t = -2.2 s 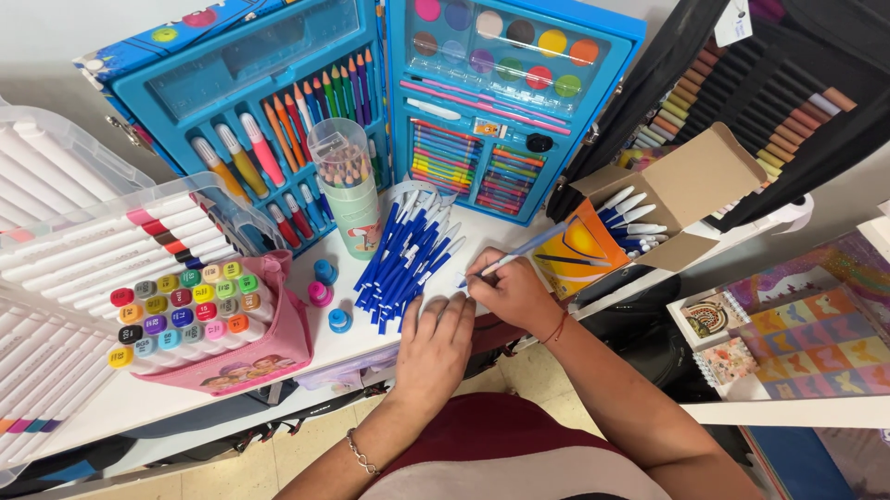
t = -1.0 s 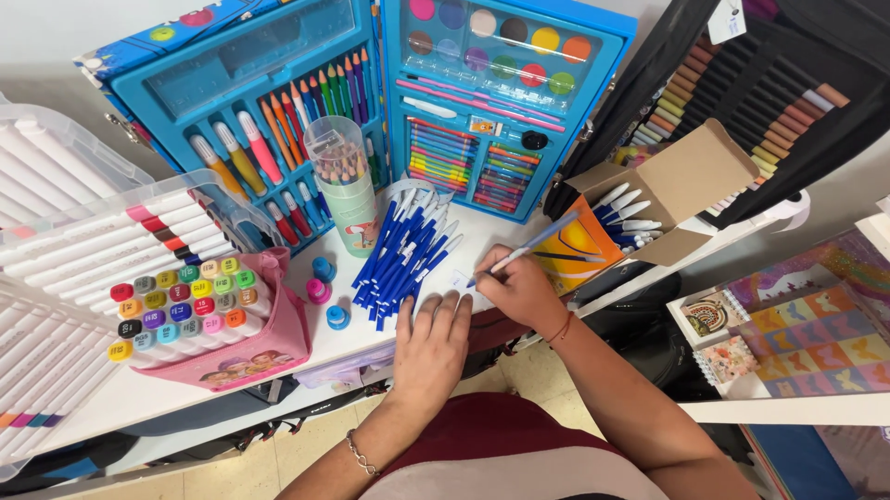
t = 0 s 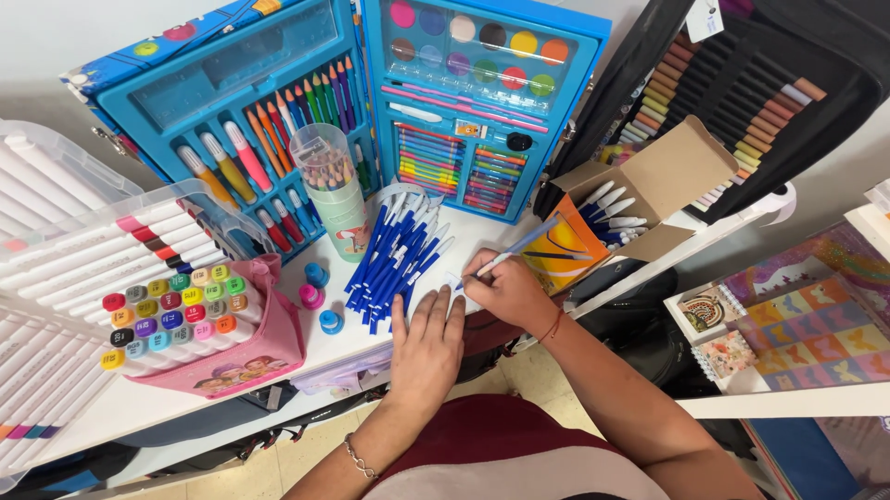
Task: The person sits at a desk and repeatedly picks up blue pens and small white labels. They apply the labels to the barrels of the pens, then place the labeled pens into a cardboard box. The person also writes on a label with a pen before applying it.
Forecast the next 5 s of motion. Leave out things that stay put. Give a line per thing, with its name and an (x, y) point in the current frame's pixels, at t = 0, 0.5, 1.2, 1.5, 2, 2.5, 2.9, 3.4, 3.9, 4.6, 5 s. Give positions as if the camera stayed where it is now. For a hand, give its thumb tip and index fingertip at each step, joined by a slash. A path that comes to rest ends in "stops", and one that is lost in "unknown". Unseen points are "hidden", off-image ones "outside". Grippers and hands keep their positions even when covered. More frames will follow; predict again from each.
light blue writing pen: (508, 253) (509, 252) (514, 255) (515, 258) (514, 254) (516, 254) (521, 258) (519, 261) (519, 258) (524, 256) (531, 259)
right hand: (464, 282)/(463, 273) (466, 278)/(466, 271) (470, 287)/(467, 278) (471, 285)/(466, 276) (472, 282)/(470, 275) (473, 281)/(471, 273) (476, 290)/(475, 282) (477, 291)/(475, 285) (477, 289)/(475, 282) (480, 286)/(476, 279) (483, 287)/(482, 279)

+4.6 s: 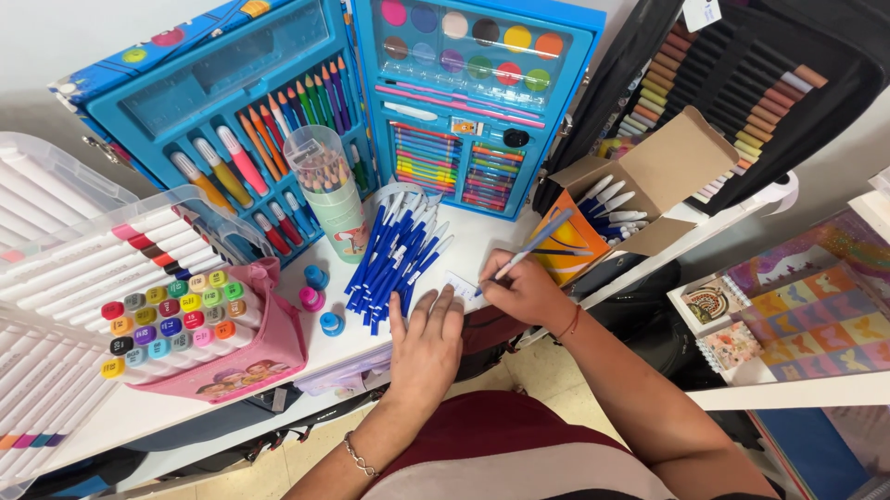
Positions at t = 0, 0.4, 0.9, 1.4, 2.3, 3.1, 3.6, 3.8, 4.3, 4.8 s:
light blue writing pen: (523, 253) (530, 255) (528, 257) (527, 258) (535, 271) (471, 242) (483, 244) stops
white label backing strip: (460, 285) (460, 285) (460, 285) (460, 285) (460, 285) (456, 280) (467, 326) (470, 332) (512, 327) (501, 303)
small white label: hidden hidden hidden hidden hidden hidden hidden hidden (513, 331) (562, 306)
left hand: (453, 319)/(458, 302) (453, 319)/(459, 289) (454, 321)/(459, 290) (454, 320)/(458, 289) (453, 319)/(458, 287) (464, 308)/(467, 292) (462, 327)/(462, 313) (464, 337)/(465, 320) (502, 339)/(510, 331) (481, 278)/(476, 269)
right hand: (479, 284)/(475, 277) (482, 284)/(481, 276) (482, 285)/(480, 279) (484, 286)/(480, 279) (484, 291)/(483, 286) (484, 269)/(503, 260) (483, 322)/(481, 318) (477, 336)/(476, 321) (518, 338)/(514, 325) (566, 315)/(566, 310)

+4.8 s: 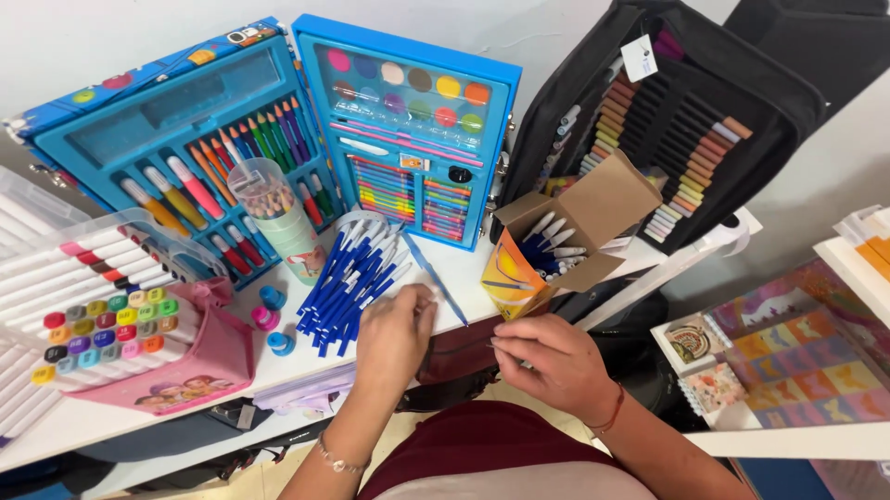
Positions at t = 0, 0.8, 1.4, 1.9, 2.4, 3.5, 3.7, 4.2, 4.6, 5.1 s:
white label backing strip: (430, 330) (415, 295) stops
small white label: (494, 342) (515, 358) (609, 366) (642, 372) (674, 345) (702, 317) (627, 359) (599, 356) stops
blue pen with white cap: hidden hidden hidden hidden (600, 312) (633, 326) (622, 328) (620, 334) stops
left hand: (432, 309)/(427, 300) (498, 371)/(515, 358) (563, 250)/(558, 255) (559, 237)/(568, 248) (565, 305)/(568, 269) (596, 392)/(608, 366) (584, 383)/(593, 352) (577, 385)/(595, 357) stops
right hand: (498, 351)/(497, 345) (526, 360)/(525, 338) (616, 373)/(615, 368) (658, 386)/(658, 375) (642, 381)/(680, 349) (649, 359)/(704, 331) (630, 364)/(636, 358) (607, 361)/(610, 353) (606, 361)/(610, 353) (598, 355)/(607, 352)

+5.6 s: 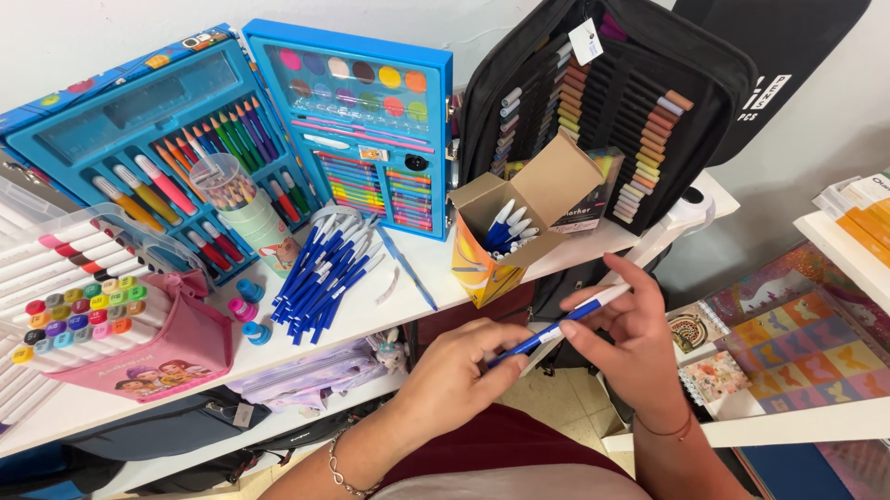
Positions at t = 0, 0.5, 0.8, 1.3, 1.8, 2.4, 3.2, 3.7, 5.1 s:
white label backing strip: (389, 285) (389, 285) (389, 285) (389, 285) (389, 285) (389, 285) (389, 285) (380, 277) (378, 317)
small white label: (549, 335) (535, 337) (524, 343) (462, 342) (391, 331) hidden hidden hidden hidden
blue pen with white cap: (559, 325) (550, 327) (540, 332) (491, 328) (408, 324) (382, 315) (285, 239) hidden hidden
left hand: (522, 362)/(534, 341) (520, 344)/(520, 322) (507, 350)/(510, 327) (457, 348)/(450, 327) (377, 343)/(370, 322) (360, 347)/(345, 312) (286, 268)/(286, 250) (330, 282)/(332, 267) (383, 326)/(387, 310)
right hand: (566, 329)/(604, 258) (543, 343)/(603, 264) (543, 341)/(591, 261) (489, 342)/(555, 264) (414, 340)/(469, 269) (385, 332)/(428, 269) (388, 304)/(389, 282) (372, 296)/(367, 286) (392, 313)/(391, 313)

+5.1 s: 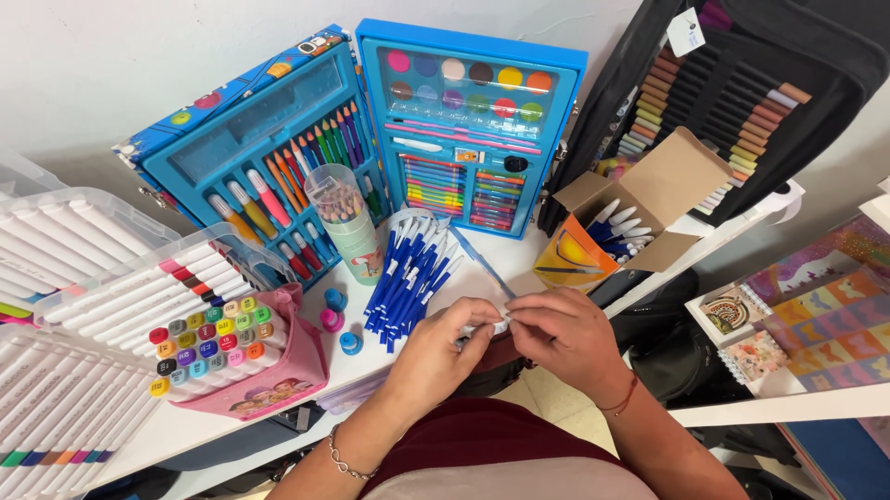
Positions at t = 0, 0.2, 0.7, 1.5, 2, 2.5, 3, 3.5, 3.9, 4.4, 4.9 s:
white label backing strip: (498, 324) (490, 312) (472, 284) stops
small white label: (506, 318) (519, 309) (530, 313) (691, 311) (684, 246) (693, 241) (698, 246) (740, 266) (710, 283) (542, 334) (483, 331)
blue pen with white cap: hidden hidden hidden hidden hidden hidden (628, 236) (574, 260) (534, 307) (520, 302) (520, 306)
left hand: (496, 332)/(500, 316) (469, 298)/(479, 293) (523, 331)/(529, 322) (610, 246)/(627, 245) (616, 243)/(628, 242) (631, 236)/(644, 224) (635, 208)/(641, 203) (485, 261)/(477, 245) (481, 315)/(484, 300) (471, 332)/(489, 302) (472, 343)/(490, 309)
right hand: (508, 319)/(508, 318) (523, 308)/(522, 312) (535, 316)/(533, 322) (671, 324)/(695, 315) (648, 279)/(693, 243) (643, 279)/(697, 243) (634, 285)/(705, 250) (656, 303)/(746, 277) (631, 315)/(719, 285) (550, 348)/(556, 334) (492, 337)/(502, 330)

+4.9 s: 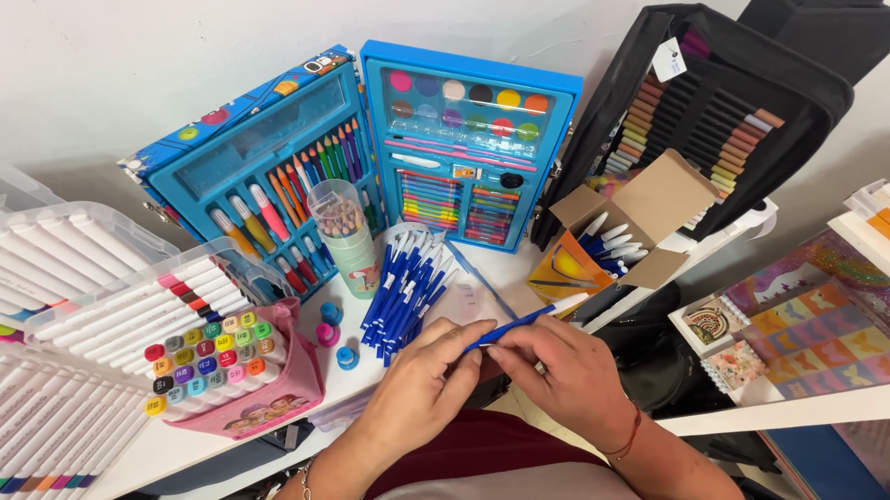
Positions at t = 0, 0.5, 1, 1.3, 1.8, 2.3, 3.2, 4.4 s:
blue pen with white cap: (523, 321) (521, 317) (529, 317) (525, 325) (496, 352) (490, 358) (486, 351) (438, 320)
left hand: (476, 358)/(494, 323) (478, 356)/(492, 319) (487, 355)/(494, 323) (485, 353)/(492, 328) (475, 361)/(475, 332) (465, 357)/(464, 347) (472, 366)/(473, 343) (439, 375)/(441, 336)
right hand: (495, 351)/(505, 345) (499, 343)/(509, 340) (502, 346)/(511, 345) (516, 339)/(539, 344) (508, 359)/(513, 352) (501, 357)/(496, 347) (494, 360)/(488, 340) (477, 311)/(485, 316)

